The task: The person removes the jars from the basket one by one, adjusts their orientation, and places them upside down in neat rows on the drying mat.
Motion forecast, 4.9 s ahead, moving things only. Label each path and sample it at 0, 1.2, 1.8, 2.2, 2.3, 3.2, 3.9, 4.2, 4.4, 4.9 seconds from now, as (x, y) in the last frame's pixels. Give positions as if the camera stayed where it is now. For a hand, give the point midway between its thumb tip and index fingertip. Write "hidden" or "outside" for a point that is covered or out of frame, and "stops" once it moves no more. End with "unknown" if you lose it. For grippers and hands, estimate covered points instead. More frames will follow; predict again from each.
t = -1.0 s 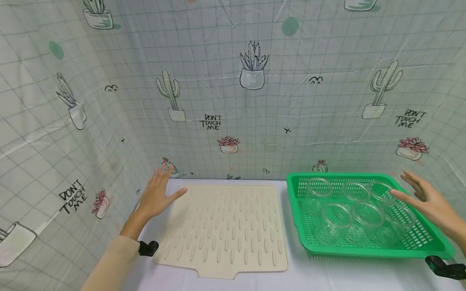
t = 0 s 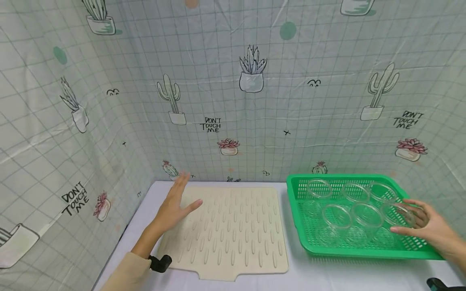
clear plastic jar: (390, 225) (400, 217) (415, 198) (405, 193) (398, 194) (351, 200) (320, 193) (307, 192) (300, 193) (293, 191)
right hand: (395, 208) (390, 207) (410, 182) (399, 181) (392, 184) (345, 193) (307, 192) (297, 193) (293, 192) (281, 191)

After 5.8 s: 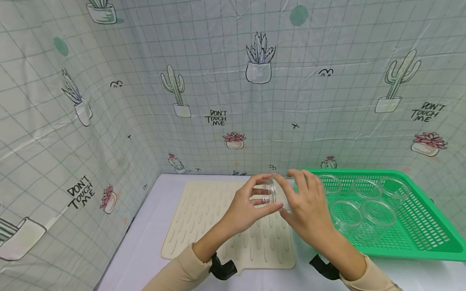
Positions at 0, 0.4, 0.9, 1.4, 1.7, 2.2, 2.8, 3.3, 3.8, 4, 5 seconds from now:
clear plastic jar: (289, 189) (288, 188) (286, 185) (286, 186) (286, 186) (286, 187) (282, 185) (271, 183) (258, 181) (251, 182) (229, 179)
left hand: (278, 188) (274, 188) (268, 183) stops
right hand: (278, 193) (277, 192) (307, 176) (308, 179) (303, 181) (301, 180) (296, 177) (283, 174) (271, 175) (266, 173) (243, 169)

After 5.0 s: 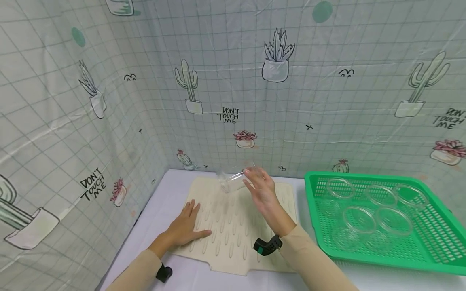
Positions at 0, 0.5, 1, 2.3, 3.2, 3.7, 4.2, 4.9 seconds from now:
clear plastic jar: (239, 179) (232, 177) (225, 176) (211, 180) stops
right hand: (254, 168) (244, 167) (231, 164) (212, 172) (216, 165) (220, 154) (239, 149) (307, 143)

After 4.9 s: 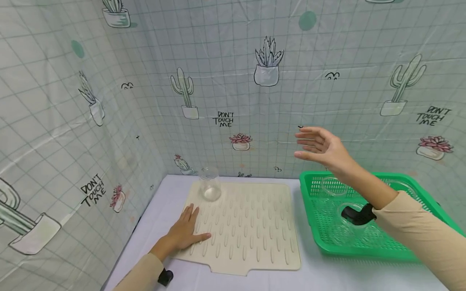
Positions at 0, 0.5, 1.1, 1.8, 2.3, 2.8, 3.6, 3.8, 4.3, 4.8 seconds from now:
clear plastic jar: (379, 225) (379, 225) (379, 225) (379, 225) (379, 225) (379, 225) (378, 226) (379, 224) (393, 217) (408, 210)
right hand: (299, 143) (333, 149) (374, 174) (397, 203) (391, 209) (384, 215) (378, 216) (379, 214) (393, 207) (409, 198)

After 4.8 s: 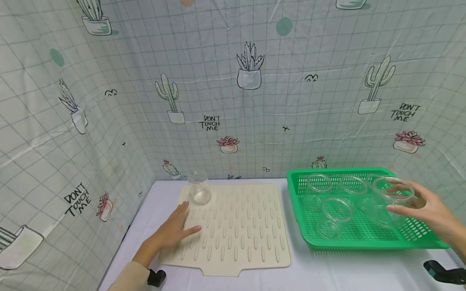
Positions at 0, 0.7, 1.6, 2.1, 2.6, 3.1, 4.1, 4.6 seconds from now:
clear plastic jar: (386, 201) (383, 192) (333, 176) (311, 177) (298, 179) (293, 181) (292, 175) (293, 175)
left hand: (197, 212) (211, 194) (256, 177) (278, 176) (285, 176) (282, 178) (274, 172) (275, 172)
right hand: (386, 191) (376, 180) (325, 174) (301, 176) (287, 182) (282, 184) (317, 162) (308, 169)

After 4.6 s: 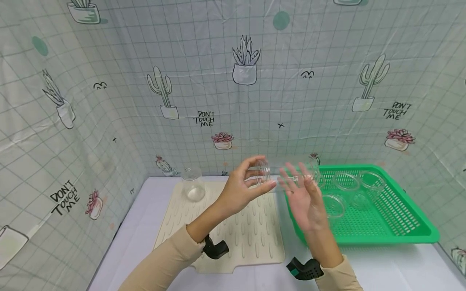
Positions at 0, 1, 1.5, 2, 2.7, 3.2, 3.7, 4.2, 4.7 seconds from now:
clear plastic jar: (289, 173) (287, 175) (275, 170) (251, 166) (234, 173) (225, 184) (219, 184) stops
left hand: (270, 169) (267, 170) (243, 175) (215, 179) (193, 205) (191, 221) unknown
right hand: (303, 167) (299, 165) (283, 160) (261, 158) (241, 163) (228, 169) (219, 173) stops

